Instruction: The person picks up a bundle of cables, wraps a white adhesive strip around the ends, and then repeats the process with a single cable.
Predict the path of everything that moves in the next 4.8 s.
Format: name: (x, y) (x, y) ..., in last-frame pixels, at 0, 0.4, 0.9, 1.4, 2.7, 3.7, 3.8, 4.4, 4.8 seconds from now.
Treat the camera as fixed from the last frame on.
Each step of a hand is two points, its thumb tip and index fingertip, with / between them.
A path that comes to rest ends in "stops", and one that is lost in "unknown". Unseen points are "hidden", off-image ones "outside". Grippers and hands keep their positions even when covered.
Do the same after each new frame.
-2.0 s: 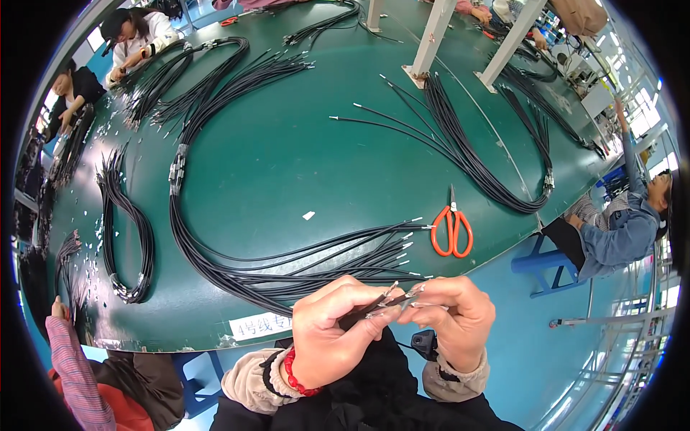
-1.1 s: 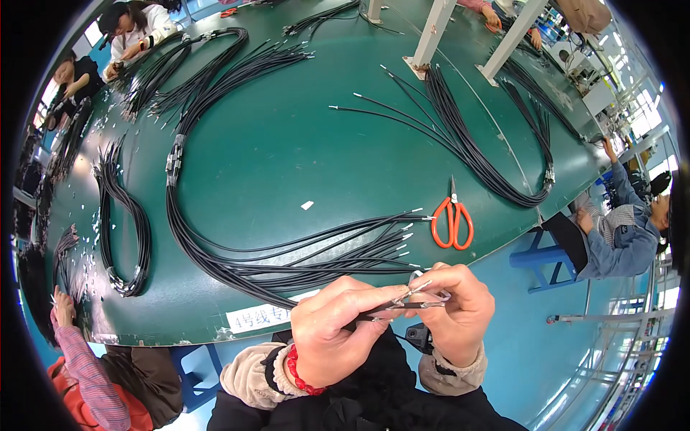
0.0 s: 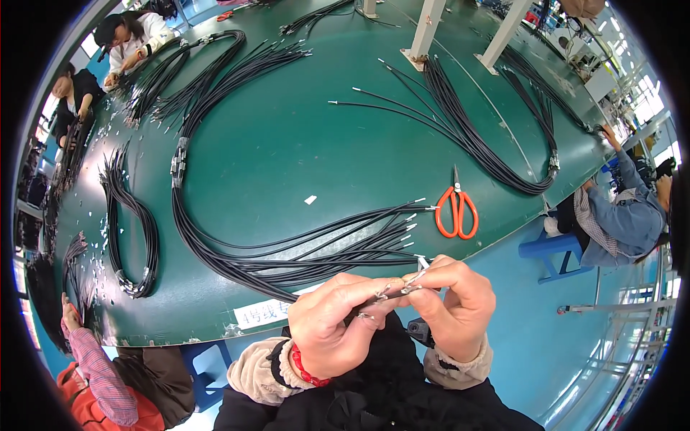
bundle of black cables: (369, 303) (363, 305) (363, 309) (371, 314) (367, 314) (363, 316) (362, 318) (367, 326) (388, 325)
white adhesive strip: (422, 265) (419, 265) (420, 271) (421, 272) (440, 269) (428, 271) (437, 270) (430, 280) (432, 278)
left hand: (382, 295)/(389, 281) (381, 297)/(385, 286) (384, 301)/(382, 289) (382, 310)/(391, 289) (382, 306)/(390, 288) (395, 311)/(386, 291) (395, 311)/(388, 292) (391, 317)/(389, 297) (394, 317)/(403, 300)
right hand: (404, 291)/(412, 280) (395, 296)/(409, 287) (402, 299)/(412, 289) (406, 293)/(415, 285) (408, 302)/(421, 295) (401, 302)/(414, 288) (408, 307)/(423, 296) (408, 304)/(422, 291) (414, 299)/(426, 288)

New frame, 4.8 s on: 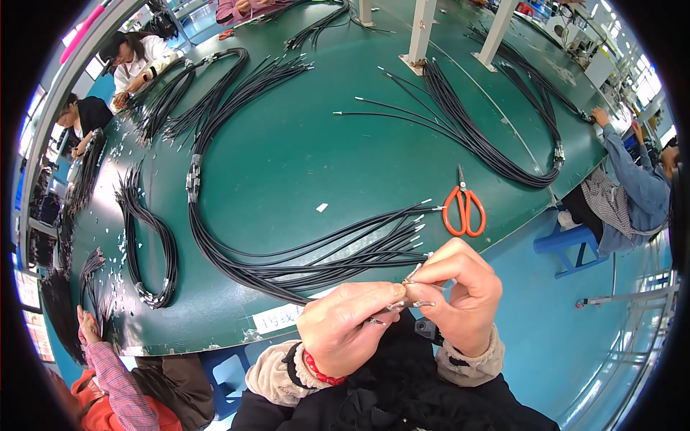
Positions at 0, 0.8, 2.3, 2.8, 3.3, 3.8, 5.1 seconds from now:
bundle of black cables: (383, 309) (374, 302) (366, 310) (361, 308) (347, 316) (357, 307) (354, 320)
white adhesive strip: (419, 266) (433, 256) (433, 256) (439, 253) (424, 257) (430, 258) (385, 272)
left hand: (391, 304)/(393, 286) (394, 297)/(398, 280) (383, 299)/(375, 291) (389, 311)/(381, 295) (380, 304)/(367, 293) (382, 295)/(372, 287) (376, 347)/(370, 341)
right hand: (405, 286)/(414, 275) (406, 295)/(416, 279) (398, 300)/(413, 288) (394, 304)/(412, 293) (382, 308)/(388, 292) (392, 296)/(404, 286) (375, 344)/(381, 323)

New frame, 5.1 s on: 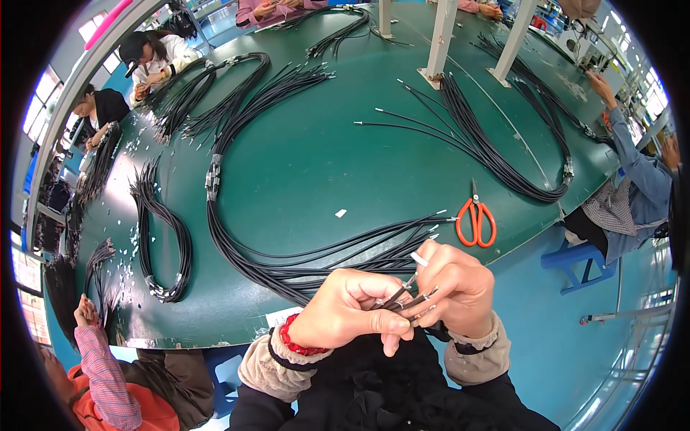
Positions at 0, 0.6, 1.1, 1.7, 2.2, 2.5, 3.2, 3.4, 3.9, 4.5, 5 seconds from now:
bundle of black cables: (390, 303) (382, 302) (382, 281) (401, 296) (389, 294) (391, 298) (418, 322) (426, 309) (417, 287) (451, 277) (483, 277)
white adhesive strip: (419, 261) (432, 298) (434, 319) (469, 282) (456, 300) (482, 303) (493, 326) (480, 315) (455, 284) (481, 265) (471, 262)
left hand: (409, 327)/(402, 323) (388, 327)/(400, 322) (400, 294)/(401, 284) (426, 300)/(429, 283) (420, 299)/(419, 288) (424, 308)/(421, 298) (442, 334)/(446, 324) (441, 321)/(445, 308) (444, 303)/(439, 276) (476, 280)/(466, 257) (492, 274)/(477, 254)
right hand: (408, 325)/(414, 305) (408, 294)/(413, 293) (389, 325)/(403, 312) (458, 285)/(462, 275) (415, 307)/(425, 295) (425, 316)/(439, 300) (438, 354)/(450, 322) (440, 350)/(447, 296) (421, 336)/(452, 218) (446, 322)/(480, 213) (508, 291)/(513, 261)

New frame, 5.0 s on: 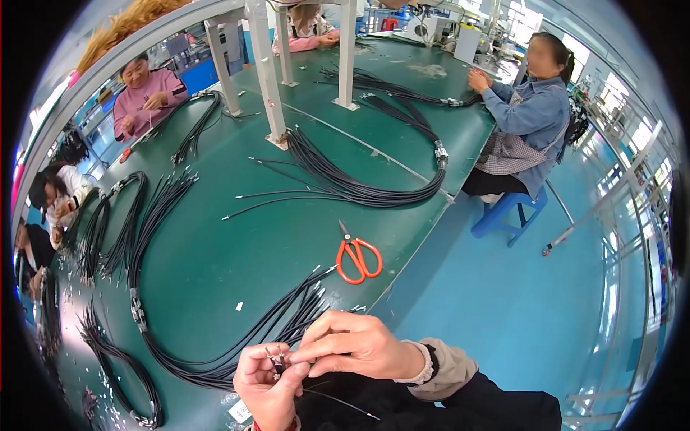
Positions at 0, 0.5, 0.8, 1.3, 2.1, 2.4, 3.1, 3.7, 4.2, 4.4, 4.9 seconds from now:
bundle of black cables: (280, 369) (257, 363) (259, 366) (260, 366) (263, 371) (266, 375) (263, 381) (272, 382) (266, 382) (269, 385) (273, 380)
left hand: (300, 358)/(277, 347) (274, 364)/(261, 349) (275, 367)/(261, 352) (270, 370)/(260, 355) (279, 368)/(269, 359) (286, 372)/(272, 364) (286, 374)/(270, 368) (289, 374)/(278, 365) (286, 373)/(275, 364) (285, 374)/(275, 366) (285, 374)/(283, 366)
right hand: (316, 371)/(298, 351) (287, 365)/(276, 344) (283, 369)/(270, 350) (284, 366)/(277, 354) (299, 380)/(307, 359) (294, 386)/(300, 364) (287, 374)/(286, 357) (290, 372)/(290, 358) stops

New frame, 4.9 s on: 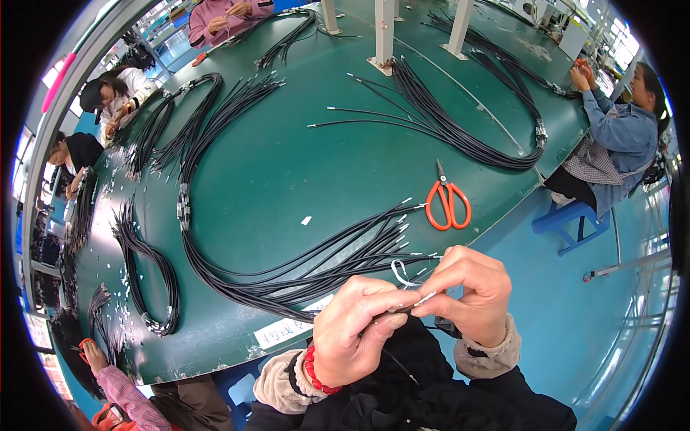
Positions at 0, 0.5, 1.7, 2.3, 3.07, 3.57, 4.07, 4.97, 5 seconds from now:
bundle of black cables: (383, 315) (376, 324) (385, 314) (375, 315) (321, 365) (331, 367) (349, 321) (363, 311) (363, 311)
white adhesive strip: (401, 274) (402, 279) (419, 276) (407, 260) (337, 321) (347, 329) (372, 282) (392, 271) (391, 271)
left hand: (403, 308)/(406, 296) (405, 324)/(399, 307) (406, 310)/(400, 300) (398, 317)/(394, 304) (356, 352)/(336, 351) (355, 355)/(335, 357) (379, 312)/(371, 302) (396, 308)/(391, 298) (396, 308)/(391, 297)
right hand: (411, 306)/(423, 290) (407, 321)/(418, 301) (411, 313)/(431, 297) (406, 318)/(425, 295) (356, 353)/(367, 338) (361, 351)/(371, 340) (388, 311)/(404, 299) (396, 306)/(409, 295) (396, 305)/(409, 294)

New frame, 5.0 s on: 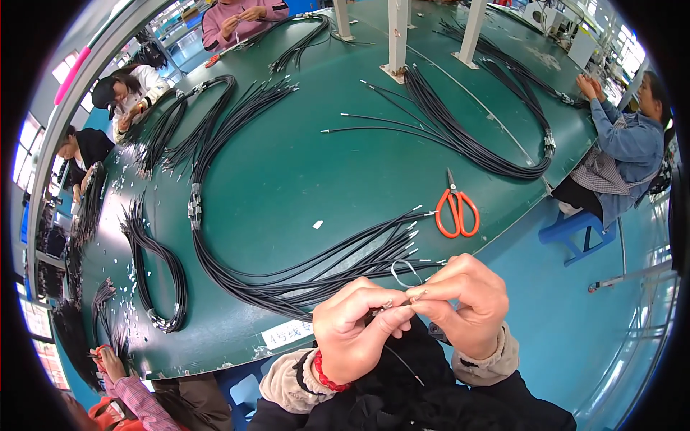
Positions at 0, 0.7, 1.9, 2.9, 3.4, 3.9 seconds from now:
bundle of black cables: (377, 310) (375, 318) (355, 305) (345, 309) stops
white adhesive strip: (405, 273) (402, 273) (401, 346) (405, 302) (407, 312) (412, 310)
left hand: (408, 308)/(404, 298) (407, 319)/(407, 312) (369, 315)/(355, 303) (361, 313)/(352, 302) (361, 314)/(355, 304) (367, 314)/(359, 303)
right hand: (409, 305)/(421, 294) (411, 311)/(423, 301) (417, 371)/(426, 354) (369, 313)/(366, 300) (368, 326)/(364, 308) (370, 326)/(374, 313)

